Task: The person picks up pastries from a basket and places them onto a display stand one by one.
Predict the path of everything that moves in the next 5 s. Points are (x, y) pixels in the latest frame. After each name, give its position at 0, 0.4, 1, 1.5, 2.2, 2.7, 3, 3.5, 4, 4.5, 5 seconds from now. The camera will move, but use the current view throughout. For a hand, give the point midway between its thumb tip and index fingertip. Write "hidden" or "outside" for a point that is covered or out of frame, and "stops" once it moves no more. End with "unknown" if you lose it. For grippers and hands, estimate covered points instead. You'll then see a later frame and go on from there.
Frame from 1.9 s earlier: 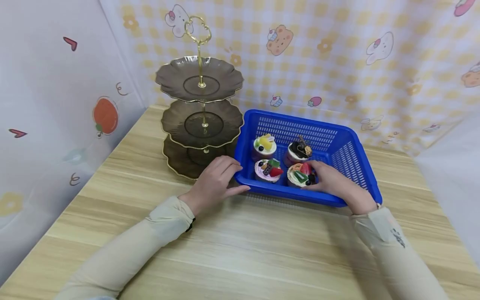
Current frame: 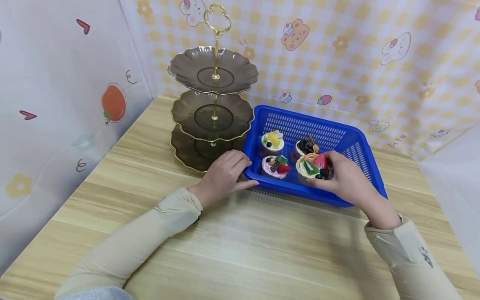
cream cupcake with mixed fruit and green leaves: (313, 168) (311, 163) (299, 146) (280, 131) (250, 115) (236, 112) (224, 114) (214, 116) stops
right hand: (313, 172) (311, 166) (295, 149) (279, 133) (248, 117) (232, 112) (220, 113) (211, 117) (205, 115) (207, 114) (215, 110)

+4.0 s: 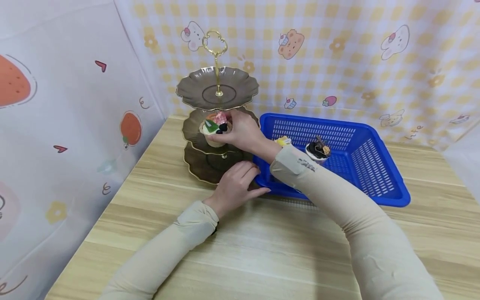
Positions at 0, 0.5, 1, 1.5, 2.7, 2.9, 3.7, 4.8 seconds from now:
right hand: (212, 128) (214, 127) (221, 123) (248, 122) (286, 156) (286, 163) (285, 171) (286, 172)

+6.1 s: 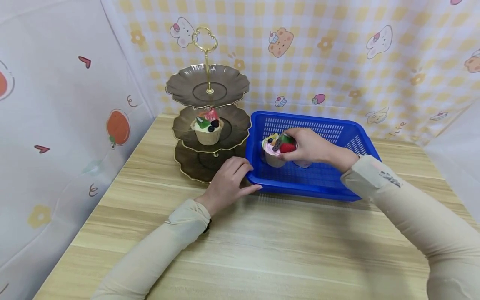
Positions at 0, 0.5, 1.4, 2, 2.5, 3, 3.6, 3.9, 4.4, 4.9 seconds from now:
pink cupcake with strawberry: (277, 150) (275, 141) (262, 122) (249, 115) (238, 114) (233, 116) stops
right hand: (279, 150) (277, 141) (263, 122) (250, 115) (238, 114) (231, 116) (225, 114) (228, 117) (230, 116) (238, 111)

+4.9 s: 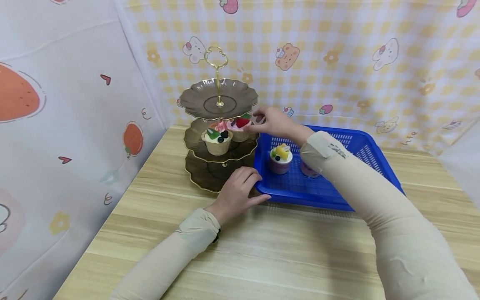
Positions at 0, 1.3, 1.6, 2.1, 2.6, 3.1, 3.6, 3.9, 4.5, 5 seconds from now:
cupcake with yellow fruit in pink cup: (281, 159) (281, 159) (281, 159) (281, 159) (280, 159) (280, 159) (280, 159) (280, 155) (284, 146) (286, 135)
right hand: (246, 122) (271, 133) (273, 138) (279, 152) (280, 157) (281, 158) (282, 157) (283, 154) (288, 146) (290, 134)

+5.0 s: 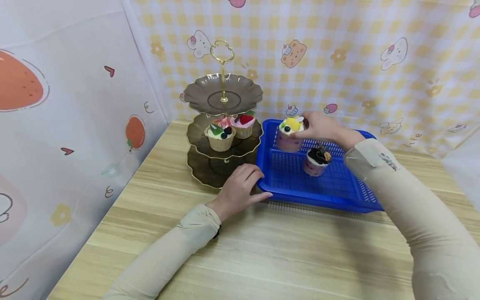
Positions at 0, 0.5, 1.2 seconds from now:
cupcake with yellow fruit in pink cup: (291, 133) (291, 122) (292, 105)
right hand: (294, 132) (294, 121) (296, 102)

